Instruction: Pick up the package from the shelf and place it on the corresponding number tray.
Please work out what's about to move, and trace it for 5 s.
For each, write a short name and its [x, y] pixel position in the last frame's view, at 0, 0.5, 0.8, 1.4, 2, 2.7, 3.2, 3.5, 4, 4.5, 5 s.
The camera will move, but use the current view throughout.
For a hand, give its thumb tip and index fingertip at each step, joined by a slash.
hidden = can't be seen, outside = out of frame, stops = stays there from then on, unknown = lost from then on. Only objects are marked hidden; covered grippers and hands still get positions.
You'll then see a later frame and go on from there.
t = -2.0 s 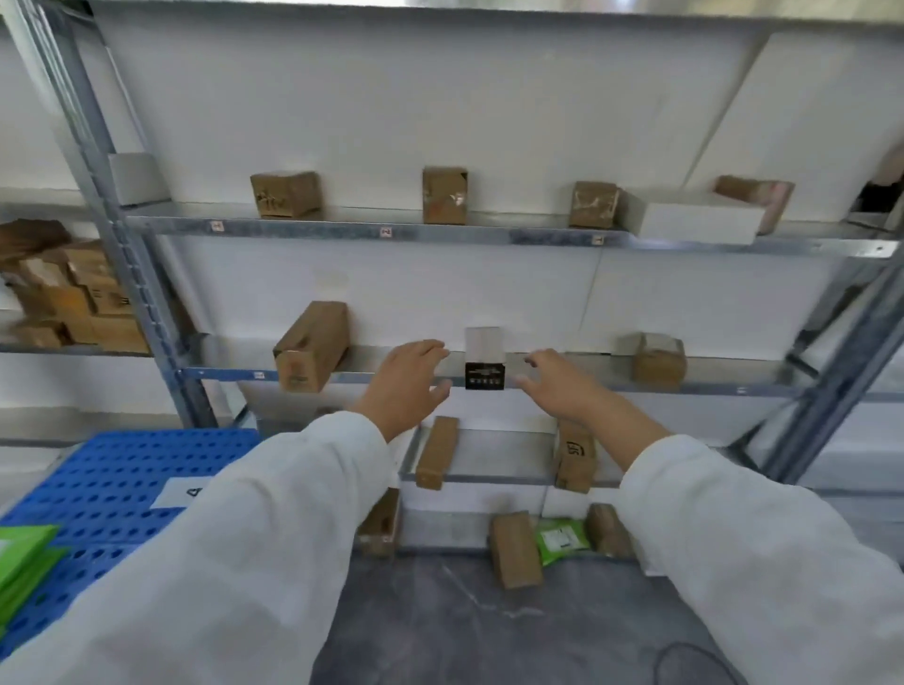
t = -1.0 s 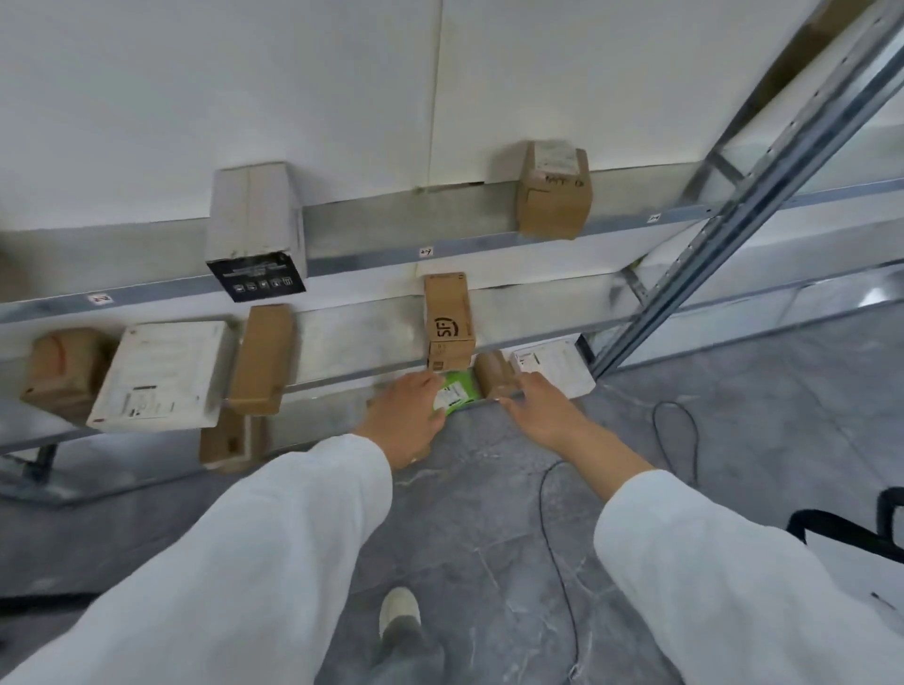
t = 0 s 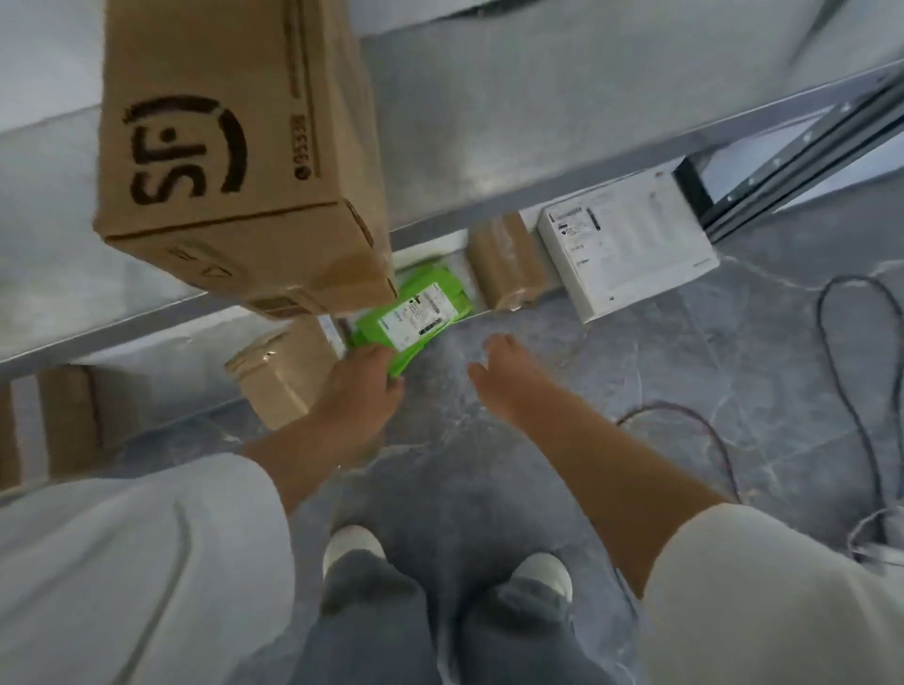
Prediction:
green mailer bags with white labels: [414, 316] [420, 316] [436, 327] [477, 347] [839, 678] hidden hidden hidden hidden hidden hidden
left hand: [396, 377]/[390, 367] [388, 311]/[379, 304] [404, 323]/[395, 333] [418, 331]/[419, 338] outside unknown
right hand: [478, 364]/[487, 346] [433, 325]/[433, 335] [433, 337]/[442, 336] [491, 364]/[504, 356] outside unknown

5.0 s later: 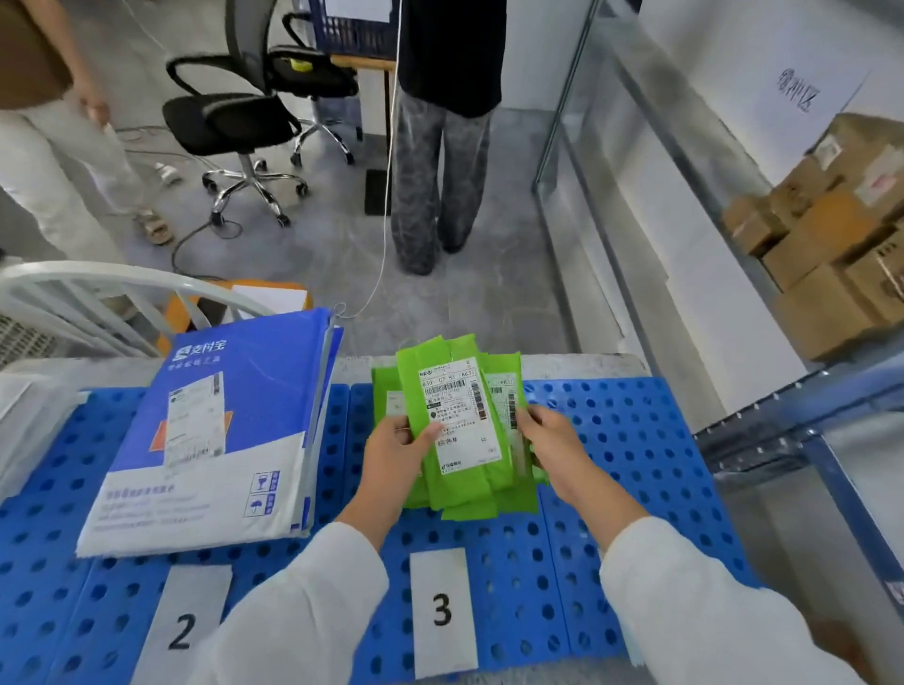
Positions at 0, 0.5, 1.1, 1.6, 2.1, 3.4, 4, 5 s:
left hand: [440, 424]/[427, 421] [407, 415]/[391, 411] [471, 381]/[459, 346] [606, 390]/[597, 321] outside unknown
right hand: [519, 406]/[509, 414] [524, 394]/[522, 409] [499, 386]/[508, 365] [660, 429]/[689, 375] outside unknown

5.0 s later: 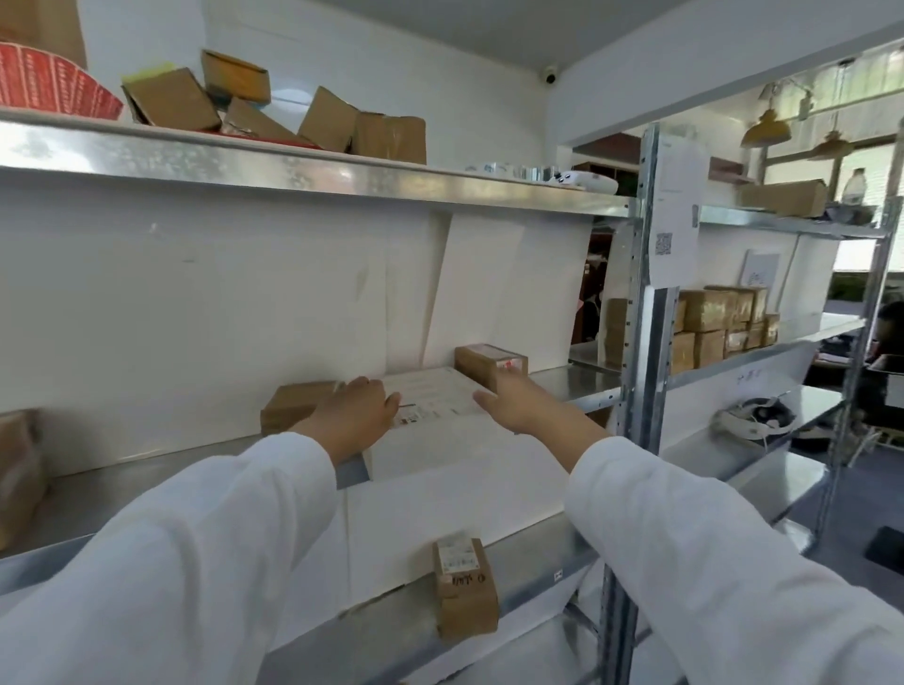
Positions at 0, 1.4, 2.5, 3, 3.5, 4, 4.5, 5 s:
white Huawei router box: [438, 419] [464, 391] hidden hidden hidden hidden hidden hidden
left hand: [394, 390]/[377, 402] [403, 437]/[377, 407] unknown
right hand: [475, 391]/[492, 375] [521, 413]/[512, 360] unknown

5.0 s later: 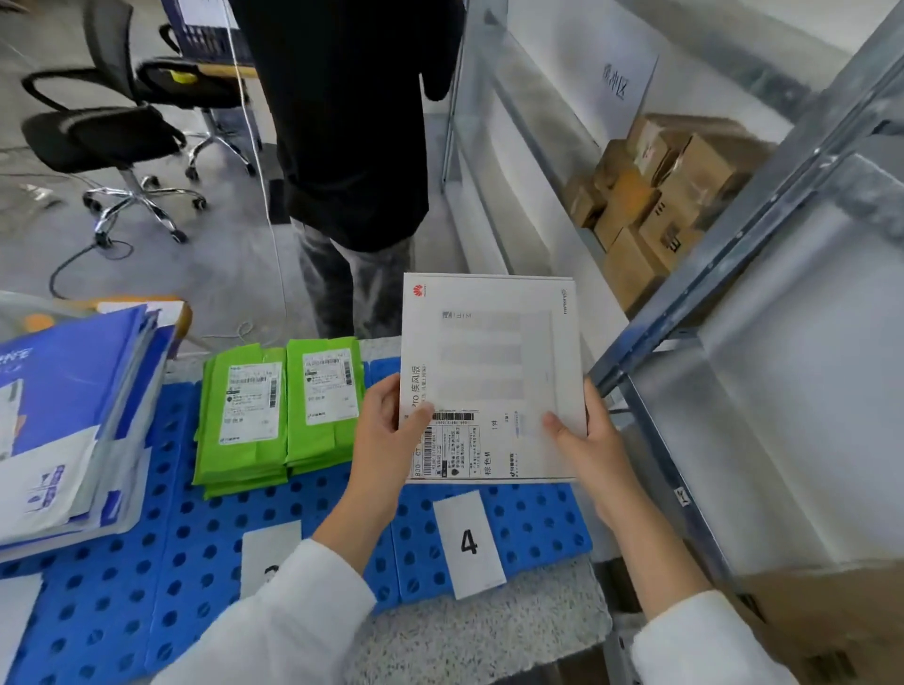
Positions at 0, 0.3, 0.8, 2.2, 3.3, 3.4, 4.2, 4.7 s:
white Huawei router box: [492, 379] [466, 356] [454, 361] [449, 409] stops
left hand: [428, 404]/[412, 377] [423, 387]/[406, 369] [419, 387]/[410, 371] [500, 419]/[512, 365] outside outside outside/[700, 673] [663, 663]/[657, 640]
right hand: [543, 411]/[567, 368] [514, 376]/[524, 348] [492, 375]/[505, 349] [564, 439]/[586, 411] outside outside outside outside

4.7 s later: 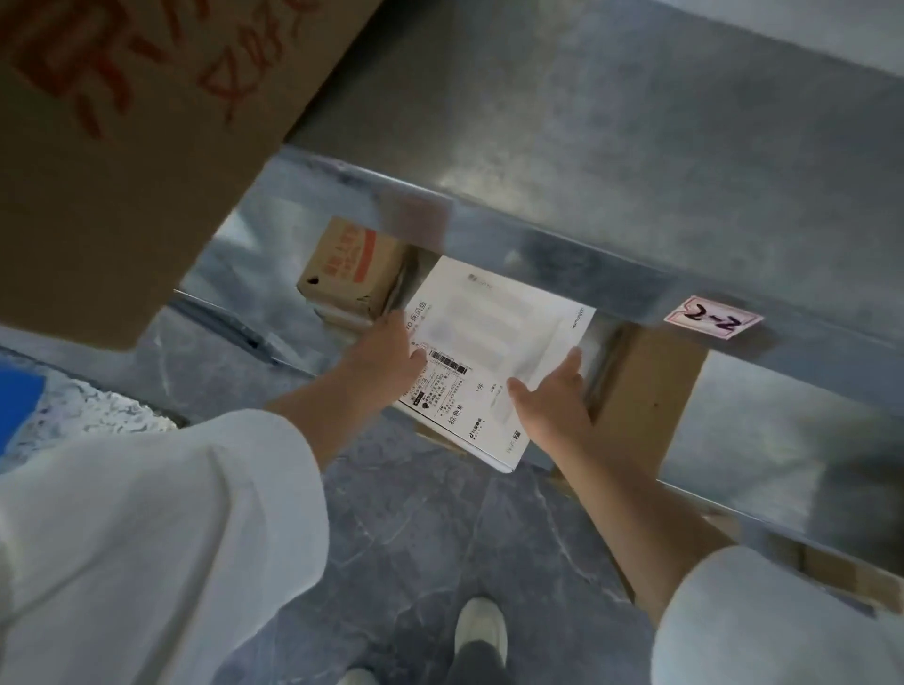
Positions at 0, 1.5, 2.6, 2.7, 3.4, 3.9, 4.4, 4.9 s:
white Huawei router box: [484, 359] outside hidden hidden hidden hidden hidden hidden
left hand: [422, 347]/[404, 332] outside unknown
right hand: [515, 376]/[576, 347] outside unknown

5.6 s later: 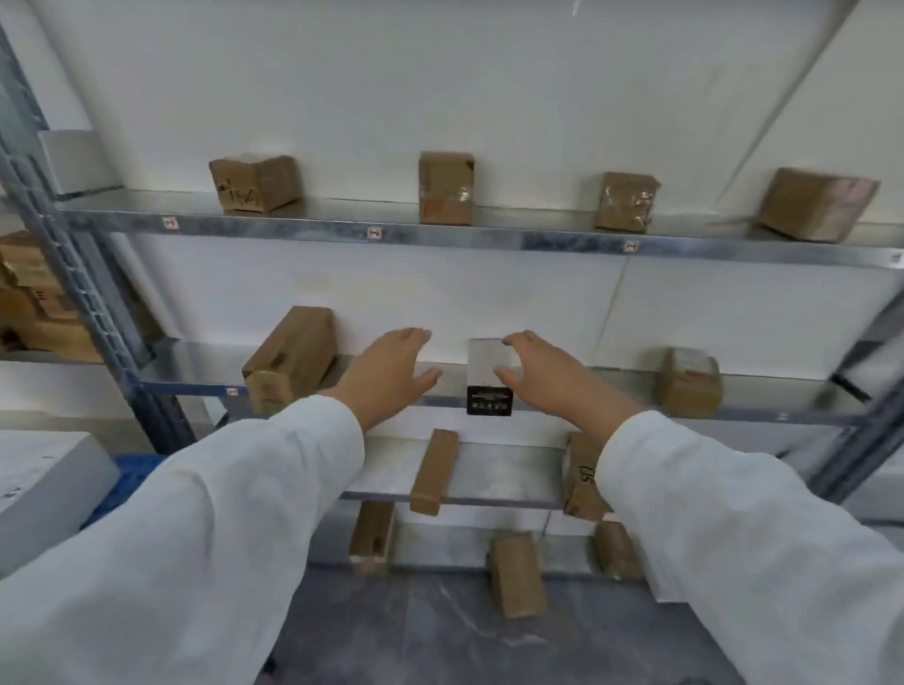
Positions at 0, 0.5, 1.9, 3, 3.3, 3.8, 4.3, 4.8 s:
white Huawei router box: [661, 579] [661, 579] [661, 579] [661, 579] [661, 579] [672, 570] [691, 587] [725, 605]
left hand: [440, 365]/[429, 326] [680, 424]/[663, 387] [791, 471]/[767, 449] [719, 561]/[703, 553] [686, 558]/[673, 554] [659, 563]/[648, 559] [677, 571]/[663, 563] [706, 567]/[698, 569]
right hand: [495, 364]/[503, 337] [757, 434]/[758, 404] [860, 481]/[858, 471] [787, 567]/[783, 560] [736, 573]/[738, 572] [701, 563]/[707, 572] [725, 581]/[727, 583] [777, 592]/[775, 598]

